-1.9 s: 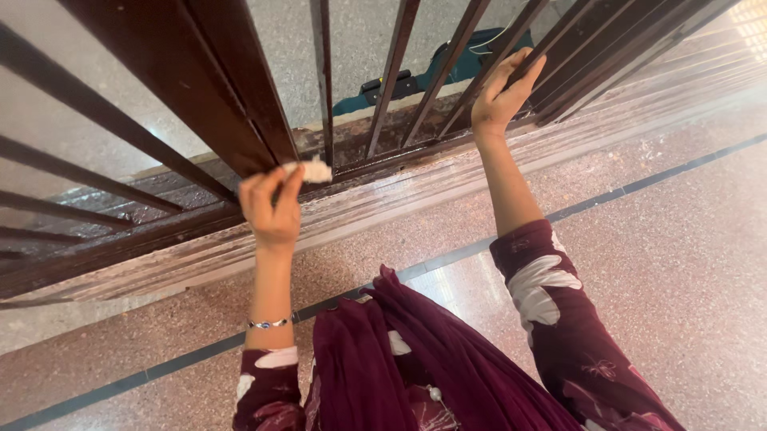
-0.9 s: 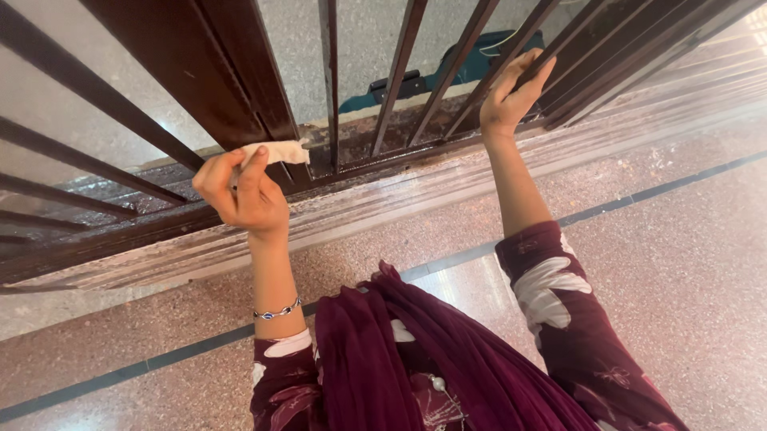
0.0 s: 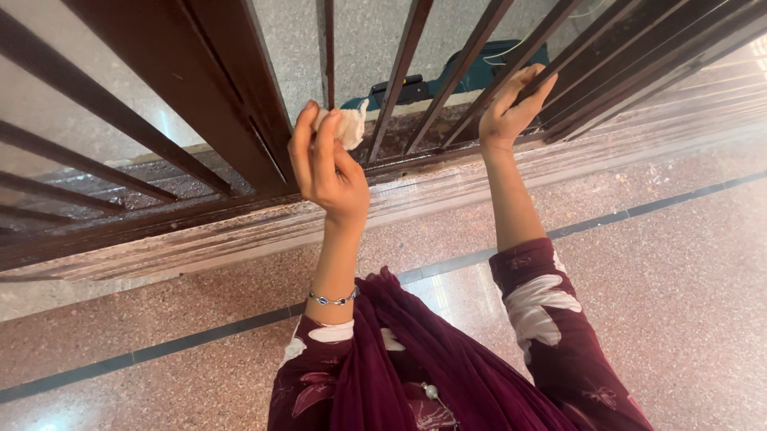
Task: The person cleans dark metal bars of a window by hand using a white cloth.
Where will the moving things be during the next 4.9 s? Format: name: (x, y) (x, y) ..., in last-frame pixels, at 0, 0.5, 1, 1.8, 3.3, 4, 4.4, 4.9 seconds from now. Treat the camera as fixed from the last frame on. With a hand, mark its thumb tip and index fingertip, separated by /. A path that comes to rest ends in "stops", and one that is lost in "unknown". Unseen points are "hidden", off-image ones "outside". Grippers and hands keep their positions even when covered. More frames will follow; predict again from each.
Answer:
white cloth: (345, 126) (329, 107) (330, 86) (338, 196) (312, 171) (317, 181) (318, 180) (316, 174)
left hand: (327, 131)/(333, 113) (343, 95)/(324, 94) (342, 86)/(318, 87) (335, 190)/(334, 191) (318, 195)/(312, 156) (321, 200)/(316, 161) (322, 206)/(316, 162) (319, 187)/(314, 159)

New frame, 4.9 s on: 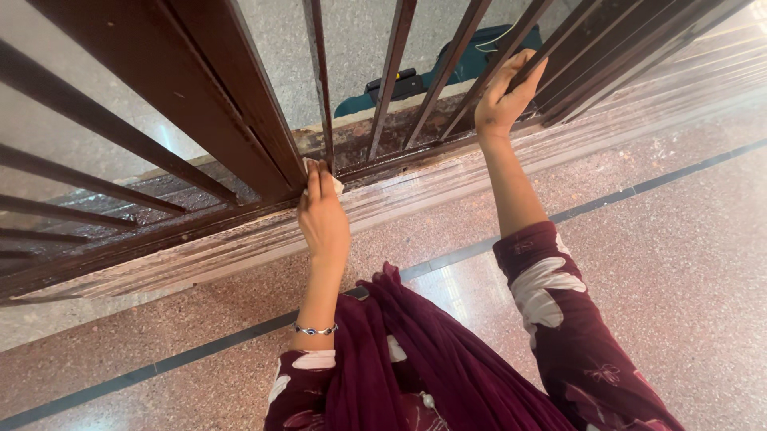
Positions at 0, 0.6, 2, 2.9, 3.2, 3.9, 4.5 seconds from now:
white cloth: (322, 177) (362, 172) (389, 168) (386, 174) (385, 175) (405, 168) (453, 151)
left hand: (326, 190)/(320, 163) (354, 191)/(348, 167) (380, 194)/(384, 161) (380, 172)/(375, 154) (371, 78)/(377, 49) (337, 102)/(347, 82) (321, 102)/(321, 77)
right hand: (515, 63)/(514, 61) (514, 67)/(512, 63) (503, 85)/(522, 74) (384, 190)/(381, 170) (405, 182)/(391, 169) (424, 176)/(407, 165) (478, 162)/(456, 144)

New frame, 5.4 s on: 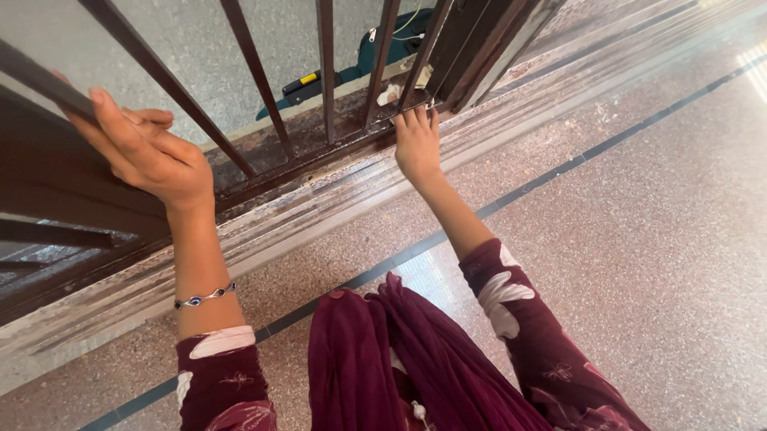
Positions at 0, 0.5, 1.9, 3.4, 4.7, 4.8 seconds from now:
white cloth: (410, 114) (320, 153) (413, 103) (375, 114) (342, 124) (334, 130)
left hand: (131, 121)/(100, 93) (120, 122)/(90, 92) (108, 128)/(81, 97) (106, 124)/(80, 92) (112, 122)/(87, 91) (113, 123)/(88, 94)
right hand: (403, 131)/(397, 118) (325, 176)/(304, 156) (427, 112)/(409, 101) (381, 131)/(364, 115) (352, 149)/(333, 119) (348, 152)/(329, 124)

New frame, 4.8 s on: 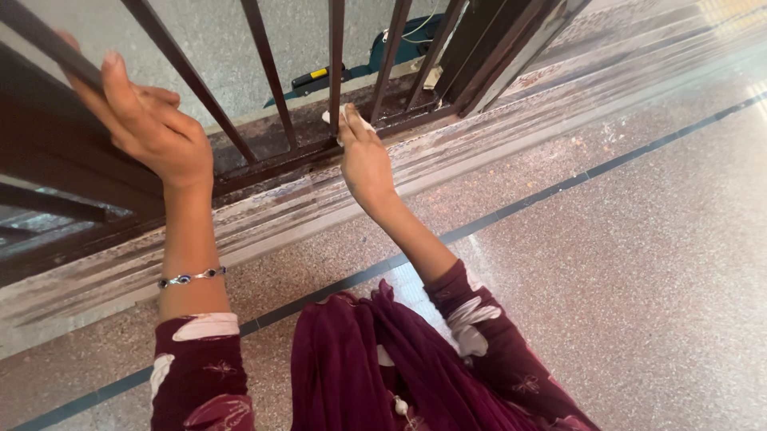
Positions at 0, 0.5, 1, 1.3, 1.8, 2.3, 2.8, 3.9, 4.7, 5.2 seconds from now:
white cloth: (345, 121) (348, 131) (310, 143) (308, 135) (268, 151) (241, 169) (345, 145) outside (434, 67) (414, 96)
left hand: (130, 92)/(109, 59) (122, 94)/(98, 58) (133, 93)/(118, 61) (136, 91)/(117, 63) (131, 99)/(118, 67) (136, 100)/(121, 71) (134, 100)/(125, 67) (133, 100)/(130, 72) (128, 98)/(133, 73) (129, 100)/(140, 78)
right hand: (358, 143)/(341, 114) (353, 149)/(344, 129) (324, 162)/(301, 138) (322, 158)/(304, 129) (287, 178)/(261, 145) (238, 200)/(219, 172) (361, 156)/(344, 143) outside outside (410, 99)/(410, 104)

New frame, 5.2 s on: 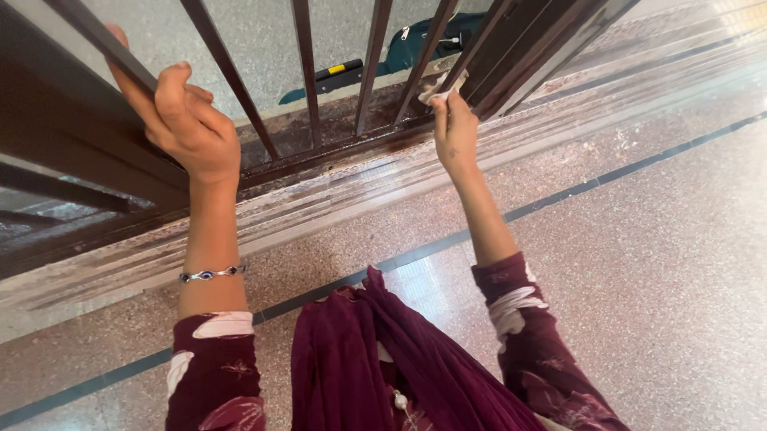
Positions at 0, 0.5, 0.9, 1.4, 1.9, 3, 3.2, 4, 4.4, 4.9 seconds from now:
white cloth: (441, 90) (439, 110) (453, 101) hidden hidden (478, 82) (474, 90) (473, 85) (474, 94) outside
left hand: (166, 85)/(180, 64) (159, 89)/(177, 63) (150, 88)/(165, 64) (155, 89)/(170, 66) (156, 89)/(175, 67) (156, 91)/(173, 70) (161, 94)/(177, 71) (170, 90)/(173, 59) stops
right hand: (437, 93)/(437, 98) (443, 115)/(442, 106) (462, 111)/(458, 105) outside outside (468, 79)/(472, 81) (464, 86)/(468, 84) (462, 80)/(467, 79) (461, 97)/(464, 101) (443, 7)/outside

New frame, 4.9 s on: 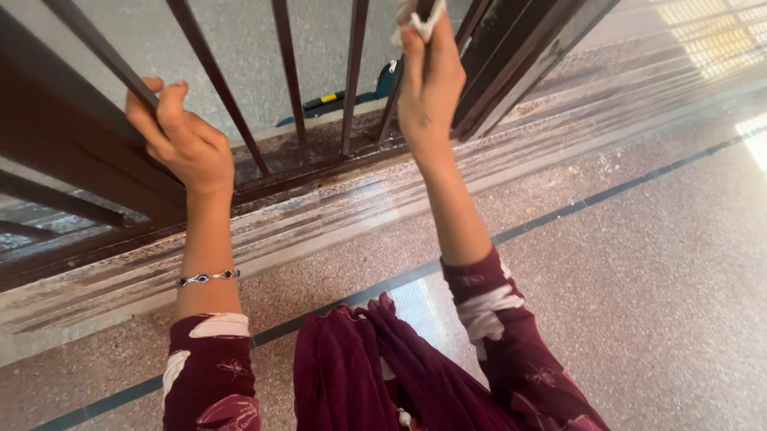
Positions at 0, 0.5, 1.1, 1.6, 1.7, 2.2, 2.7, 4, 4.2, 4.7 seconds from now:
white cloth: (418, 22) (404, 23) (388, 105) (381, 125) (384, 126) (404, 124) (339, 109) (347, 127) (347, 119) (342, 137)
right hand: (412, 34)/(410, 26) (423, 20)/(415, 14) (391, 107)/(380, 93) (380, 123)/(377, 120) (381, 128)/(379, 124) (404, 133)/(403, 110) (344, 114)/(336, 104) (345, 130)/(344, 123) (346, 119)/(339, 108) (334, 141)/(340, 138)

